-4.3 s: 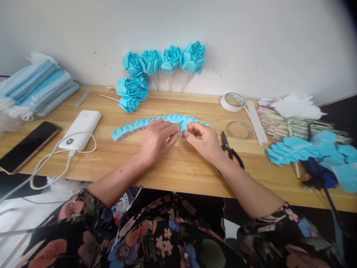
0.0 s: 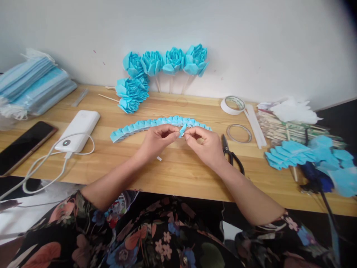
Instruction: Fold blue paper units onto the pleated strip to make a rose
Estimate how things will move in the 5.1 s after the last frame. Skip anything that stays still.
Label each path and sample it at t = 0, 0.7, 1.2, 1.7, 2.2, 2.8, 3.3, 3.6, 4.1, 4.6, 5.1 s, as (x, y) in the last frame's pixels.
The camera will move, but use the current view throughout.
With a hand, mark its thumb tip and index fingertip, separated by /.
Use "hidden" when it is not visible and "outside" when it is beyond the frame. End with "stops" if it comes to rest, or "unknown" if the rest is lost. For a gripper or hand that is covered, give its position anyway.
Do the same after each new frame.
right hand: (187, 136)/(185, 139) (190, 132)/(194, 118) (184, 138)/(184, 121) (185, 141)/(180, 126) (187, 136)/(186, 141) (185, 136)/(184, 139) (186, 135)/(184, 139) (187, 135)/(185, 141) (197, 126)/(194, 127) (186, 134)/(190, 138) (186, 136)/(191, 140)

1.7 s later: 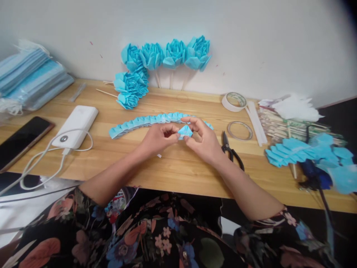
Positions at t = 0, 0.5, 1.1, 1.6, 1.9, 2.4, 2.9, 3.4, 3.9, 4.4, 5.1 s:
small folded blue paper petal: (185, 132) (181, 124) (182, 127) (182, 127) (182, 125) (182, 125) (183, 126) (181, 127) (179, 124) (178, 127) (178, 130)
left hand: (180, 135)/(177, 140) (177, 128)/(174, 130) (177, 131)/(180, 133) (179, 131)/(179, 134) (179, 130)/(177, 133) (176, 128)/(173, 131) (178, 125)/(173, 135) (179, 132)/(177, 135) (177, 130)/(169, 136) (180, 132)/(172, 137) (179, 134)/(173, 139)
right hand: (185, 137)/(180, 122) (188, 132)/(186, 137) (185, 132)/(184, 135) (186, 131)/(184, 136) (188, 132)/(186, 137) (198, 123)/(195, 123) (187, 131)/(190, 135) (186, 132)/(192, 137) (192, 125)/(189, 124) (184, 131)/(181, 133) (185, 131)/(184, 136)

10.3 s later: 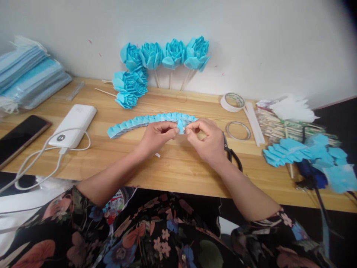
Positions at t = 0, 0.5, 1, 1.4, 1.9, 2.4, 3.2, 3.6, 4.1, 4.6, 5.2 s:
left hand: (179, 130)/(175, 137) (175, 126)/(172, 134) (179, 129)/(173, 138) (180, 129)/(173, 134) (171, 123)/(171, 125) (178, 129)/(180, 132) (178, 129)/(180, 130) (178, 129)/(180, 130) (174, 131)/(176, 134) (171, 118)/(171, 127) (174, 127)/(171, 131)
right hand: (189, 130)/(188, 135) (199, 120)/(193, 116) (188, 130)/(195, 134) (186, 131)/(190, 135) (187, 128)/(191, 133) (184, 129)/(187, 134) (185, 130)/(188, 135) (184, 131)/(186, 136) (184, 132)/(186, 136) (188, 127)/(192, 132) (185, 130)/(187, 134)

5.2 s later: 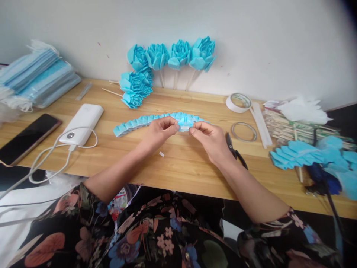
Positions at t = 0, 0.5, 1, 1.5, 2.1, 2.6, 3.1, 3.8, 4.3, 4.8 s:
left hand: (179, 127)/(176, 130) (179, 126)/(178, 129) (182, 129)/(182, 131) (187, 129)/(183, 132) (185, 127)/(180, 132) (179, 124)/(175, 128) (188, 128)/(181, 130) (185, 131)/(181, 137) (181, 129)/(178, 132) (184, 131)/(180, 134)
right hand: (189, 130)/(191, 134) (190, 131)/(188, 136) (188, 130)/(187, 133) (191, 130)/(188, 134) (192, 131)/(190, 136) (195, 129)/(193, 132) (189, 131)/(190, 112) (188, 133)/(185, 119) (188, 134)/(186, 116) (187, 133)/(184, 121)

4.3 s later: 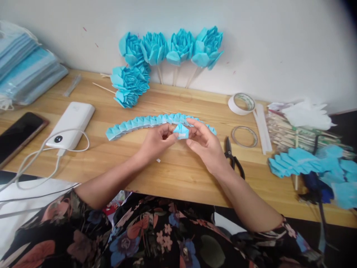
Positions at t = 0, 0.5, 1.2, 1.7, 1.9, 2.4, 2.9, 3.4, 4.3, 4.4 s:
right hand: (186, 141)/(184, 121) (185, 138)/(182, 125) (198, 132)/(195, 120) (187, 135)/(183, 137) (186, 137)/(183, 138) (187, 137)/(183, 139) (188, 138)/(180, 138) (195, 134)/(192, 132) (189, 139)/(186, 122) (187, 140)/(186, 123)

